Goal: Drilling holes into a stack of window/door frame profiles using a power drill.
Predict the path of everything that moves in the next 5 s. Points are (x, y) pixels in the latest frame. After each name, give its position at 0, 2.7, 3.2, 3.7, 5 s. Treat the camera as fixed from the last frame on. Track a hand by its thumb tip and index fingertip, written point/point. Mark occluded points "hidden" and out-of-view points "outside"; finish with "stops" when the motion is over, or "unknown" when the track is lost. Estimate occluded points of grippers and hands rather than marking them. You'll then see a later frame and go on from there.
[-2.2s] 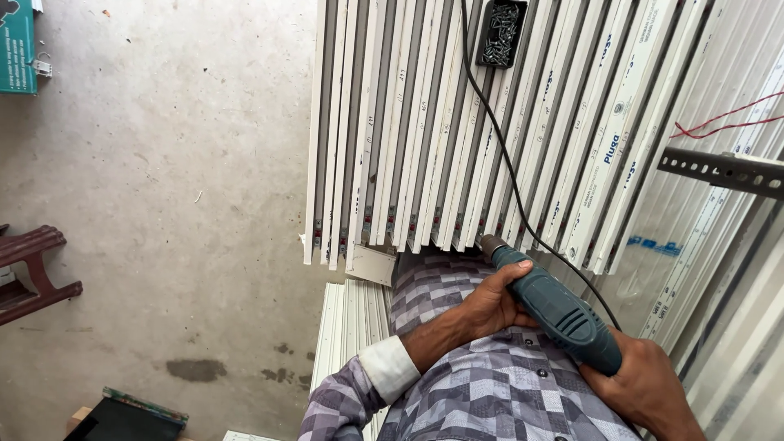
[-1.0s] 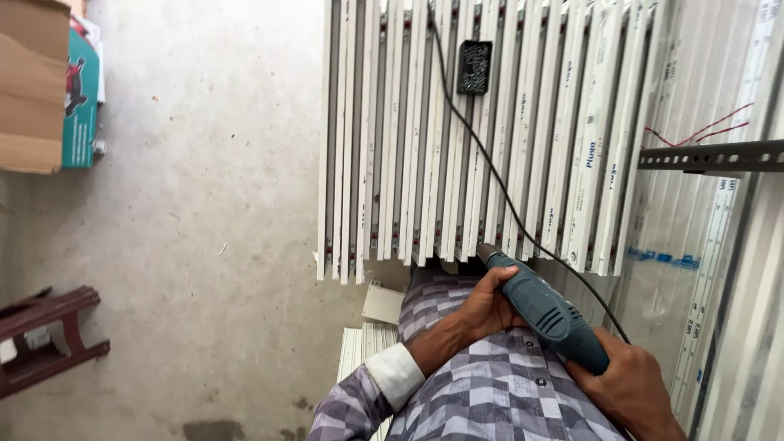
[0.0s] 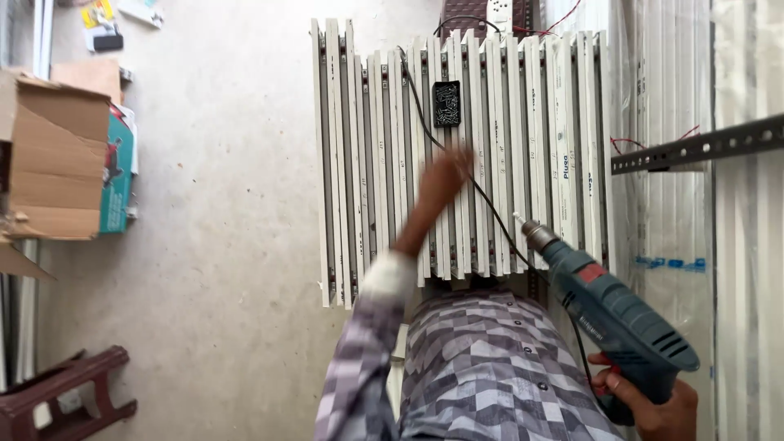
teal corded power drill: (612, 311) hidden hidden (602, 305) (563, 330)
left hand: (469, 155)/(465, 167) (486, 205)/(501, 217) unknown

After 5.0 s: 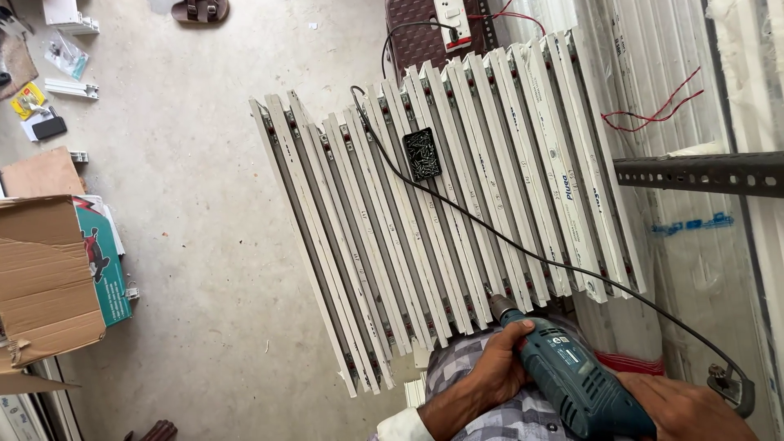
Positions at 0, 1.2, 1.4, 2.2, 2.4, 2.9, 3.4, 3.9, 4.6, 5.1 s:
teal corded power drill: (572, 376) (561, 365) (561, 365) (555, 363) (552, 360) (579, 335) (651, 342) (632, 335) (611, 339) (601, 380)
left hand: (529, 323)/(536, 330) (521, 317)/(530, 325) (521, 317)/(529, 324) (515, 314)/(527, 321) (512, 310)/(523, 317) (460, 255)/(453, 255) (408, 136)/(409, 142) (419, 129)/(416, 131) (494, 238)/(504, 238) (491, 296)/(489, 298)
right hand: (628, 421)/(623, 370) (614, 428)/(618, 374) (617, 428)/(619, 373) (628, 415)/(608, 363) (616, 415)/(607, 361) (623, 403)/(623, 371) (654, 414)/(651, 396) (644, 406)/(638, 386) (627, 407)/(622, 387) outside/(681, 417)

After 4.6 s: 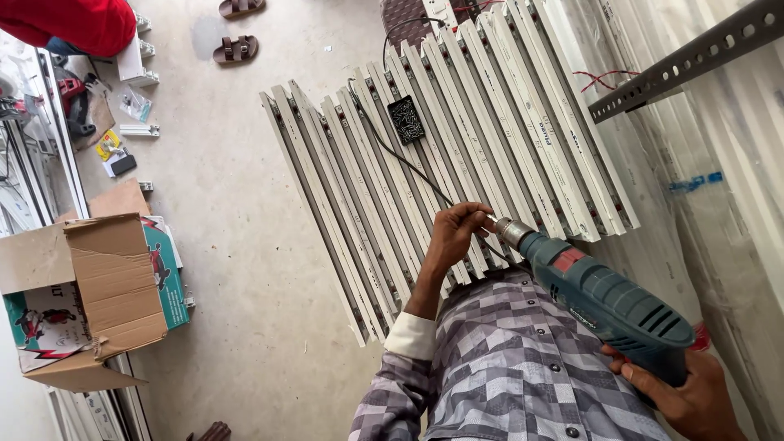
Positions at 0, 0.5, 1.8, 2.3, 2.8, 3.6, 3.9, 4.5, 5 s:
teal corded power drill: (606, 300) (612, 354) (601, 339) (586, 331) (578, 325) (571, 320) (566, 318) (565, 315) (564, 308)
left hand: (482, 213)/(491, 211) (483, 266)/(482, 269) (533, 276)/(558, 296) (488, 255)/(483, 245) (482, 254)/(475, 246) (510, 277)/(530, 295) (508, 277)/(530, 293) (507, 274)/(530, 287) (516, 265)/(548, 285)
right hand: (627, 366)/(622, 348) (700, 411)/(700, 385) (635, 419)/(638, 405) (613, 404)/(611, 393) (604, 393)/(600, 386) (604, 386)/(604, 375) (600, 384)/(604, 374) (598, 377)/(607, 366) (609, 367)/(628, 360)

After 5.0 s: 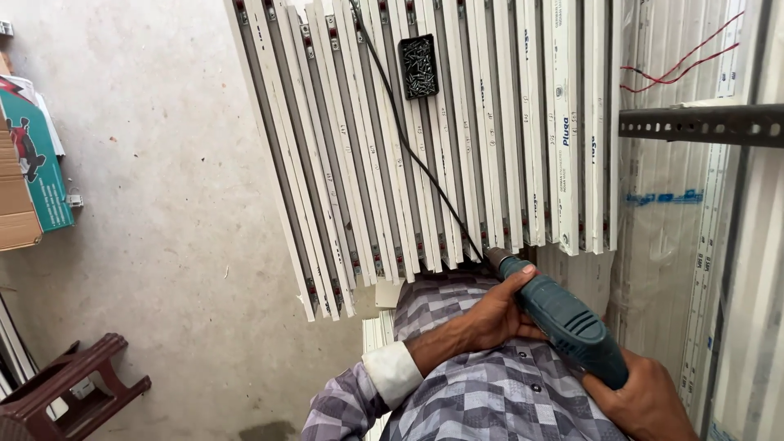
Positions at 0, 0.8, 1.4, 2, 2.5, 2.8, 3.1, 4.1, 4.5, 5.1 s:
teal corded power drill: (557, 315) (555, 311) (584, 322) (549, 326) (537, 316) (546, 323) (558, 337) (578, 340) (588, 340) (597, 336)
left hand: (527, 267)/(546, 287) (518, 263)/(537, 277) (484, 248)/(478, 235) (476, 229)/(473, 220) (470, 234)/(467, 229) (455, 236)/(458, 228) (437, 245)/(436, 237) (404, 200)/(401, 193) (414, 56)/(412, 60) (403, 106)/(416, 97)
right hand: (586, 377)/(602, 371) (582, 366)/(597, 357) (597, 400)/(600, 379) (564, 391)/(562, 382) (548, 378)/(546, 371) (553, 387)/(550, 377) (562, 407)/(561, 393) (574, 413)/(567, 398) (581, 413)/(575, 401) (587, 410)/(584, 395)

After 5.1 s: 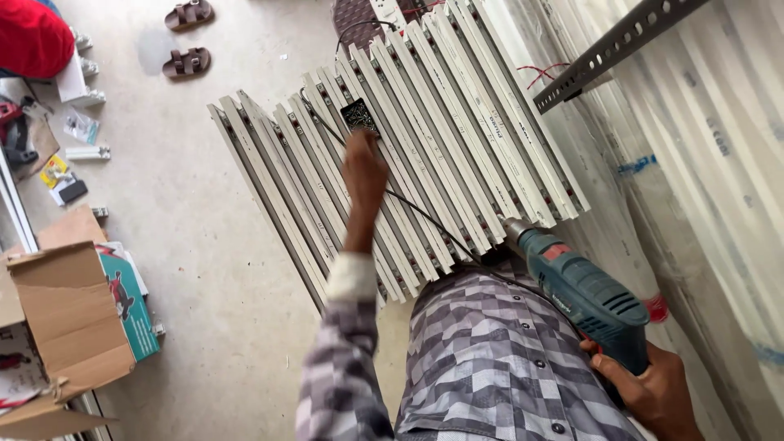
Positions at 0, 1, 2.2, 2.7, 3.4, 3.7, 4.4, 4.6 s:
teal corded power drill: (586, 287) (557, 295) (572, 294) (559, 299) (554, 299) (551, 302) (546, 298) (545, 296)
left hand: (364, 152)/(372, 142) (448, 230)/(457, 235) (462, 245)/(471, 246) (460, 246)/(455, 231) (456, 240)/(449, 232) (457, 239)/(449, 232) (454, 254)/(449, 240) (460, 242)/(452, 229)
right hand: (600, 360)/(595, 348) (600, 356)/(602, 340) (608, 360)/(604, 346) (589, 359)/(590, 349) (580, 359)/(582, 353) (579, 360)/(586, 359) (579, 355)/(582, 347) (578, 353)/(584, 347)

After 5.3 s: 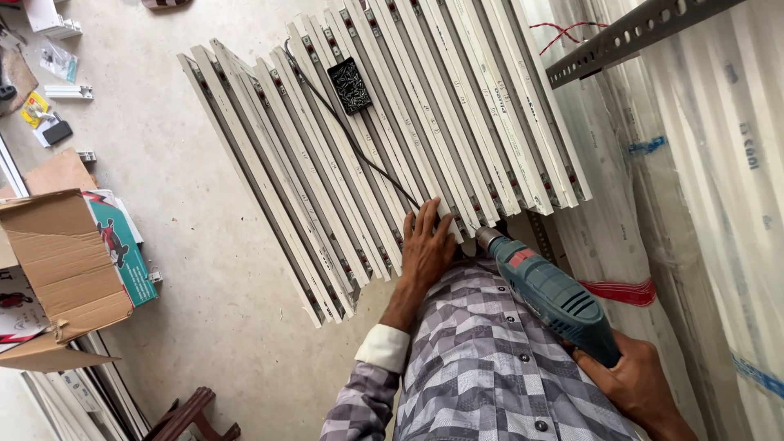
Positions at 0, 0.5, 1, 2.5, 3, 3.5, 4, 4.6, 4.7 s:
left hand: (450, 236)/(447, 216) (478, 258)/(489, 270) (491, 256)/(518, 267) (498, 256)/(532, 263) (496, 254)/(532, 260) (494, 254)/(527, 255) (485, 259)/(522, 263) (493, 264)/(530, 274) (491, 264)/(527, 273)
right hand: (575, 352)/(584, 345) (575, 352)/(584, 341) (591, 348)/(603, 327) (609, 349)/(622, 332) (609, 347)/(624, 332) (607, 346)/(619, 330) (599, 347)/(609, 324) (605, 356)/(610, 321) (599, 353)/(606, 320)

